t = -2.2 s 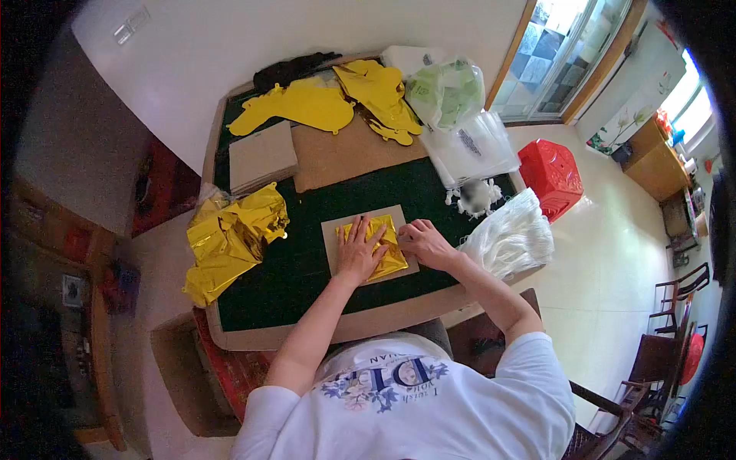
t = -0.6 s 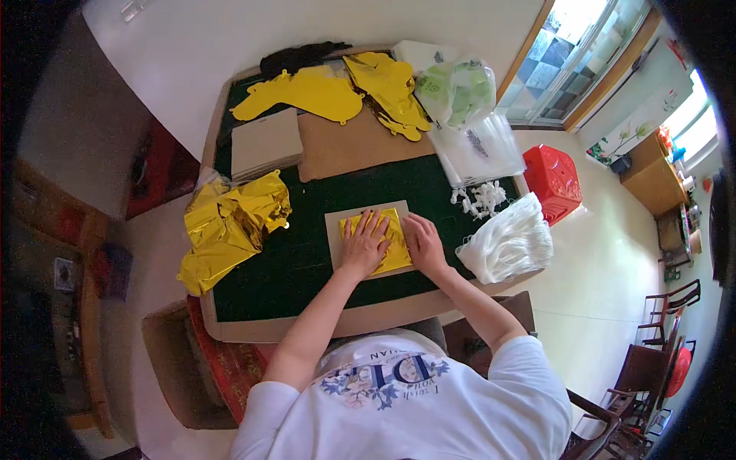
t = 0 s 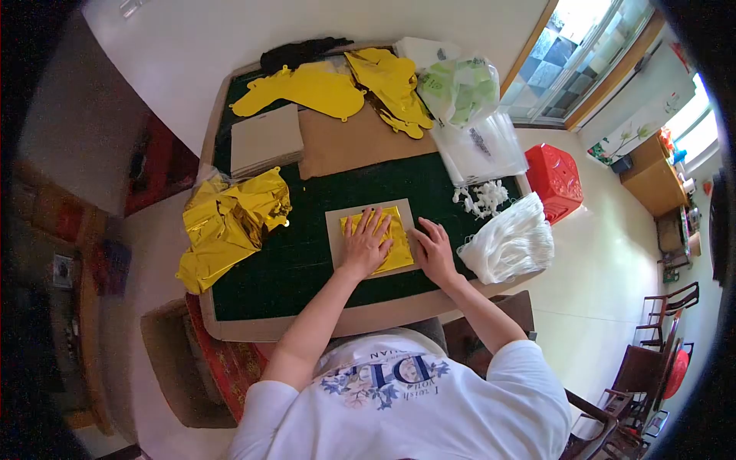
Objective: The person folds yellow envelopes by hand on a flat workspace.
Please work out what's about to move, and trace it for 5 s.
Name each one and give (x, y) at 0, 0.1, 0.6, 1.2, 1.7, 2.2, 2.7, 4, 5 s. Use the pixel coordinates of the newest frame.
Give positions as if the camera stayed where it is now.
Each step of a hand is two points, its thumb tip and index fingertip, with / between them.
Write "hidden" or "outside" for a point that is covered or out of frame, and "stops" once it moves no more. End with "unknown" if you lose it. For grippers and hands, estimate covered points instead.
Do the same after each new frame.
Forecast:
right hand: (418, 244)/(413, 229) (416, 245)/(410, 230) (417, 249)/(409, 241) (424, 258)/(415, 256) (427, 260)/(411, 255) (431, 263)/(410, 256) (429, 262)/(410, 253) (424, 264)/(404, 248) (389, 232)/(394, 212)

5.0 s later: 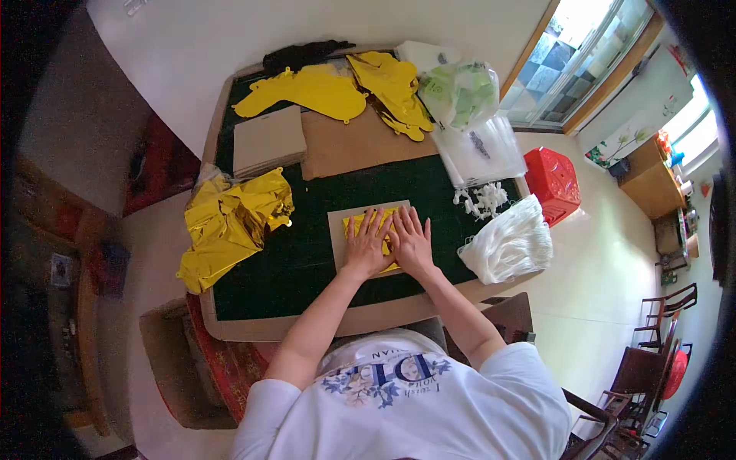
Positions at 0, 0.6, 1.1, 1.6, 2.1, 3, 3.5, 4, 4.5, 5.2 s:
small white ribbon bundle: hidden hidden hidden hidden hidden hidden hidden hidden (448, 201) (405, 208)
right hand: (391, 233)/(396, 213) (395, 231)/(398, 210) (394, 230)/(397, 208) (398, 236)/(400, 212) (408, 236)/(406, 213) (395, 204)/(399, 183) (399, 208)/(399, 187) (410, 233)/(408, 209) (446, 203)/(447, 197) (406, 212)/(409, 208)

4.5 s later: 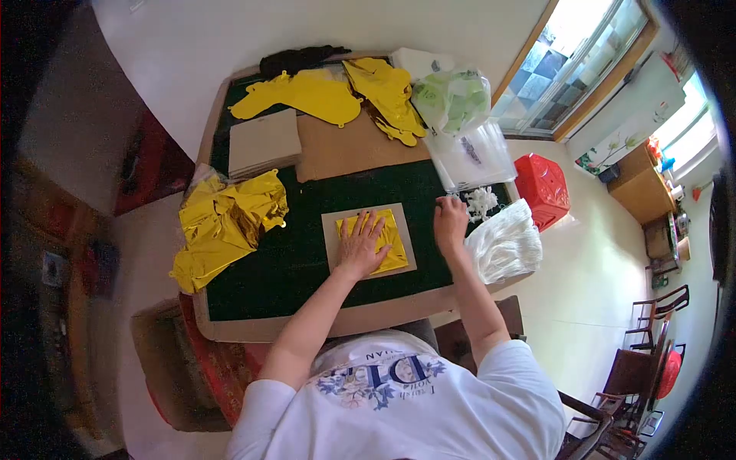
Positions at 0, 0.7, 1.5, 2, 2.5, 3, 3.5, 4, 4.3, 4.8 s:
small white ribbon bundle: (439, 205) (398, 210) (338, 240) hidden hidden hidden hidden hidden hidden hidden
left hand: (389, 247)/(383, 218) (388, 238)/(381, 213) (330, 236)/(326, 237) (343, 243)/(338, 242) (345, 239)/(345, 238) (341, 234)/(335, 228) (347, 236)/(337, 230) (359, 244)/(355, 224) (364, 250)/(349, 225) (339, 243)/(331, 226)
right hand: (438, 207)/(439, 201) (399, 214)/(402, 210) (378, 228)/(376, 210) (378, 228)/(377, 210) unknown

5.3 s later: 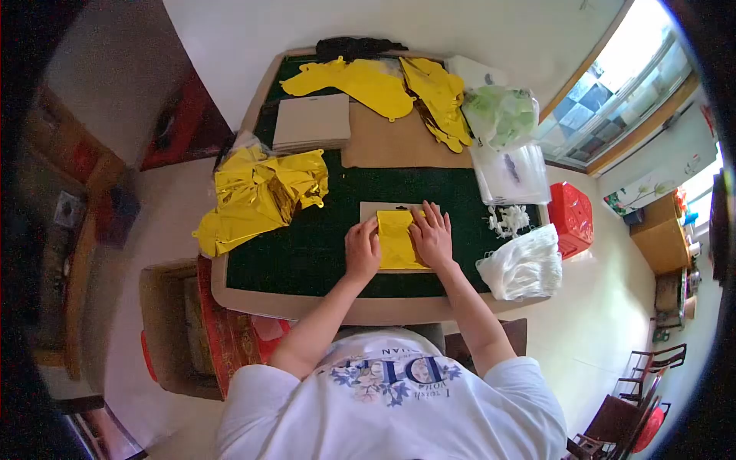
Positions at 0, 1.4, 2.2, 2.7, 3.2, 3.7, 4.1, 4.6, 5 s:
left hand: (376, 235)/(375, 220) (377, 215)/(371, 205) (402, 241)/(395, 217) (404, 246)/(386, 213) (398, 245)/(381, 213) unknown

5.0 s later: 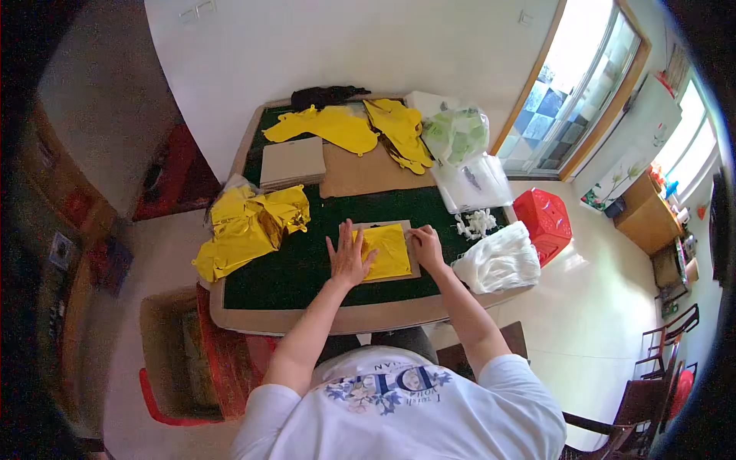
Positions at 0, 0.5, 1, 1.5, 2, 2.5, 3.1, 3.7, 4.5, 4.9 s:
left hand: (376, 251)/(362, 224) (399, 250)/(395, 229) unknown
right hand: (414, 237)/(411, 231) (414, 247)/(407, 233) (419, 266)/(409, 257) (432, 271)/(418, 257) (419, 247)/(411, 235) (415, 247)/(407, 236) (416, 250)/(406, 238) (412, 263)/(407, 255) (413, 233)/(410, 226) (402, 227)/(404, 215)

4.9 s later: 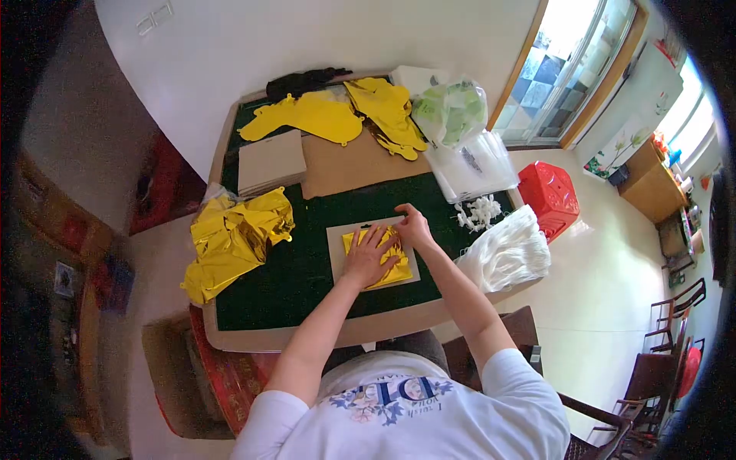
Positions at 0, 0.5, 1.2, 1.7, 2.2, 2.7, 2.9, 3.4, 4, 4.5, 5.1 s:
right hand: (396, 224)/(398, 209) (426, 272)/(414, 260) (415, 267)/(406, 258) (415, 271)/(408, 262) (418, 271)/(404, 263) (410, 256)/(401, 240) (406, 260)/(401, 251) (413, 268)/(405, 257) (416, 279)/(407, 270) (417, 277)/(410, 272) (413, 242)/(402, 231)

